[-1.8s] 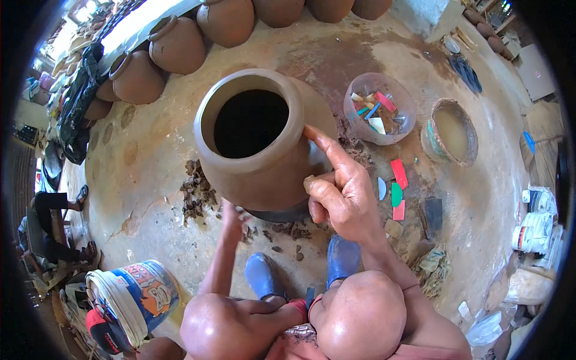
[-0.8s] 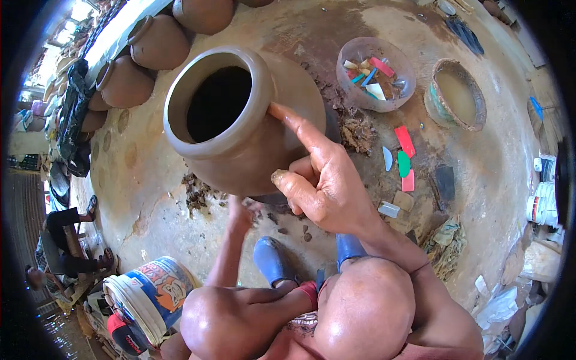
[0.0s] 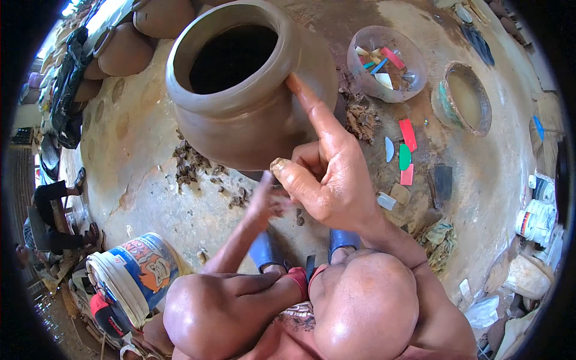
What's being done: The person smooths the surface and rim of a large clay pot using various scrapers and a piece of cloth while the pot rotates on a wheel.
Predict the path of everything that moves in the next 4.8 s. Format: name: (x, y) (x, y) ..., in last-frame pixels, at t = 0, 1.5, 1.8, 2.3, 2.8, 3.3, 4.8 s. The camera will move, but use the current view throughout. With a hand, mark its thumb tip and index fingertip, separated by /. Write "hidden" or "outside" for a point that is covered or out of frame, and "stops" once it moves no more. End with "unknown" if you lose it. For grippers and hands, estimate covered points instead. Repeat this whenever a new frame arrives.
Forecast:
large wet clay pot: (250, 85) (245, 91) (231, 85) (208, 94) (208, 99) (209, 99) (270, 106)
black pottery wheel: (261, 175) (332, 120) (319, 125) (289, 134) (294, 136) (297, 137) (320, 168)
small tan cloth: (400, 194) (400, 194) (400, 194) (400, 194) (400, 194) (396, 191) (474, 75)
left hand: (266, 170)/(281, 181) (227, 153)/(231, 152) (232, 159)/(236, 157) (227, 169)/(231, 168) (226, 166)/(230, 165) (226, 167)/(233, 165) (233, 169)/(235, 163)
right hand: (289, 166)/(299, 83) (257, 185)/(290, 90) (256, 200)/(281, 106) (365, 156)/(366, 154) (404, 195)/(407, 185) (397, 199)/(402, 192) (473, 93)/(474, 88)

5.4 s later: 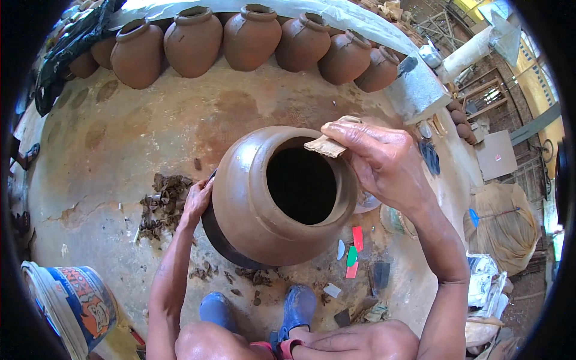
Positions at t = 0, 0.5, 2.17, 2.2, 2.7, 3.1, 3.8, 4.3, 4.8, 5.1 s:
large wet clay pot: (284, 195) (286, 203) (280, 207) (283, 209) (280, 207) (280, 205) (279, 205) (277, 202) (286, 204) (284, 205)
black pottery wheel: (220, 241) (212, 235) (195, 219) (199, 222) hidden hidden hidden hidden (203, 232) (199, 221)
small tan cloth: (329, 142) (329, 148) (328, 151) (329, 153) (340, 169) (338, 155) (336, 170) (336, 171) (327, 156) (327, 155)
left hand: (213, 179)/(214, 183) (208, 212)/(212, 216) (221, 256)/(221, 253) (215, 245)/(213, 241) (238, 272)/(242, 275) (241, 272)/(243, 273) (201, 232)/(209, 237) (212, 243)/(221, 248) (201, 220)/(196, 218) (239, 266)/(241, 270)
right hand: (350, 152)/(334, 132) (352, 172)/(337, 144) (357, 176)/(338, 148) (358, 177)/(340, 150) (372, 197)/(356, 172) (367, 172)/(346, 148) (366, 189)/(350, 165) (369, 194)/(352, 171) (359, 175)/(340, 149) (361, 177)/(343, 152)

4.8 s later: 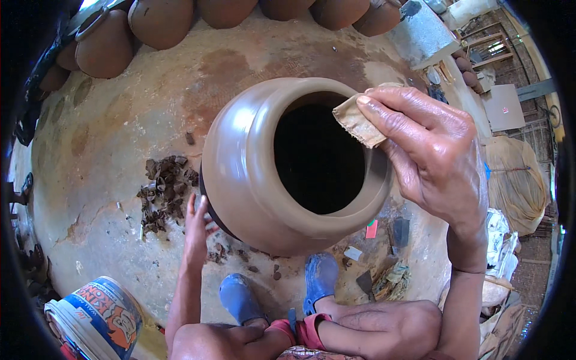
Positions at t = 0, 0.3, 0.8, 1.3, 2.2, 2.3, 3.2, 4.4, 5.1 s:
black pottery wheel: (211, 211) (204, 200) (202, 197) (204, 197) (208, 196) (209, 198) (213, 194) (216, 203) (209, 200)
small tan cloth: (362, 120) (364, 122) (363, 133) (356, 131) (365, 142) (365, 146) (368, 145) (347, 125) (364, 151)
left hand: (206, 200)/(201, 197) (254, 241)/(257, 244) (247, 241)/(253, 245) (259, 253)/(266, 254) (249, 244)/(254, 245) (262, 256)/(265, 256) (239, 231)/(249, 236) (215, 206)/(218, 206) (265, 249)/(272, 256)
right hand: (394, 138)/(370, 105) (397, 141)/(374, 109) (401, 156)/(377, 121) (396, 155)/(374, 122) (402, 165)/(386, 135) (400, 169)/(385, 138) (397, 163)/(385, 143) (385, 148)/(365, 110) (397, 176)/(388, 147)

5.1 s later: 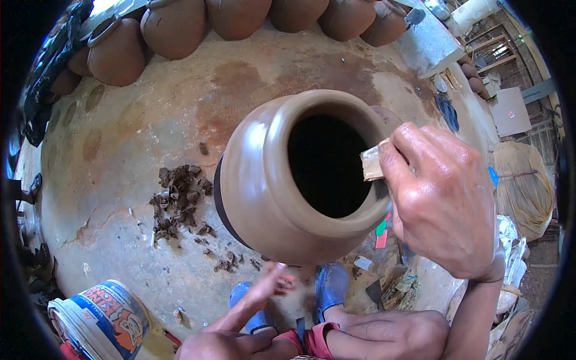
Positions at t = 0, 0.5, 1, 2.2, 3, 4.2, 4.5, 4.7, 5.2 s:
large wet clay pot: (306, 177) (308, 177) (298, 175) (257, 162) (256, 163) (253, 152) (267, 152) stops
black pottery wheel: (222, 209) (225, 217) hidden (295, 244) (301, 235) (275, 242) (281, 241) (285, 240) (292, 241)
small tan cloth: (374, 162) (379, 128) (381, 133) (376, 200) (407, 157) (391, 182) (392, 187) (393, 188) (384, 198)
left hand: (277, 258)/(283, 265) (222, 218)/(229, 216) (228, 230)/(234, 228) (252, 244)/(257, 244) (217, 212)/(215, 200) (214, 220)/(222, 218) (236, 229)/(243, 231) (235, 223)/(242, 229) (246, 232)/(251, 237)
right hand: (405, 185)/(396, 158) (408, 141)/(387, 117) (400, 150)/(386, 123) (381, 217)/(388, 188) (405, 173)/(412, 155) (387, 199)/(390, 180) (389, 204)/(397, 180) (388, 206)/(397, 182) (379, 214)/(390, 191)

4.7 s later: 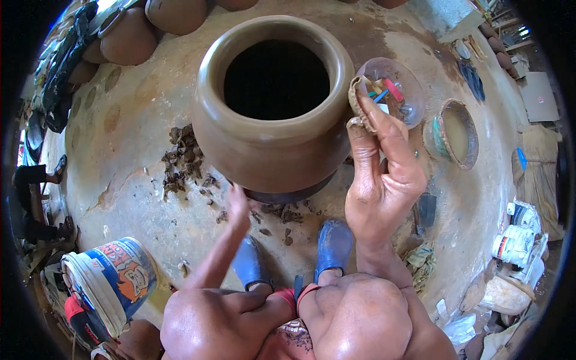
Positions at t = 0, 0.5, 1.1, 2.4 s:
large wet clay pot: (274, 104) (272, 105) (300, 111) (277, 115)
black pottery wheel: (290, 194) (298, 196) (259, 184) (281, 200)
small tan cloth: (360, 104) (348, 113) (400, 148) hidden
left hand: (238, 174)/(248, 182) (250, 184)/(257, 191) (225, 148)/(226, 149) (224, 157)/(223, 152)
right hand: (359, 127)/(363, 95) (347, 134)/(351, 102) (405, 160)/(404, 143) (310, 139)/(358, 67)

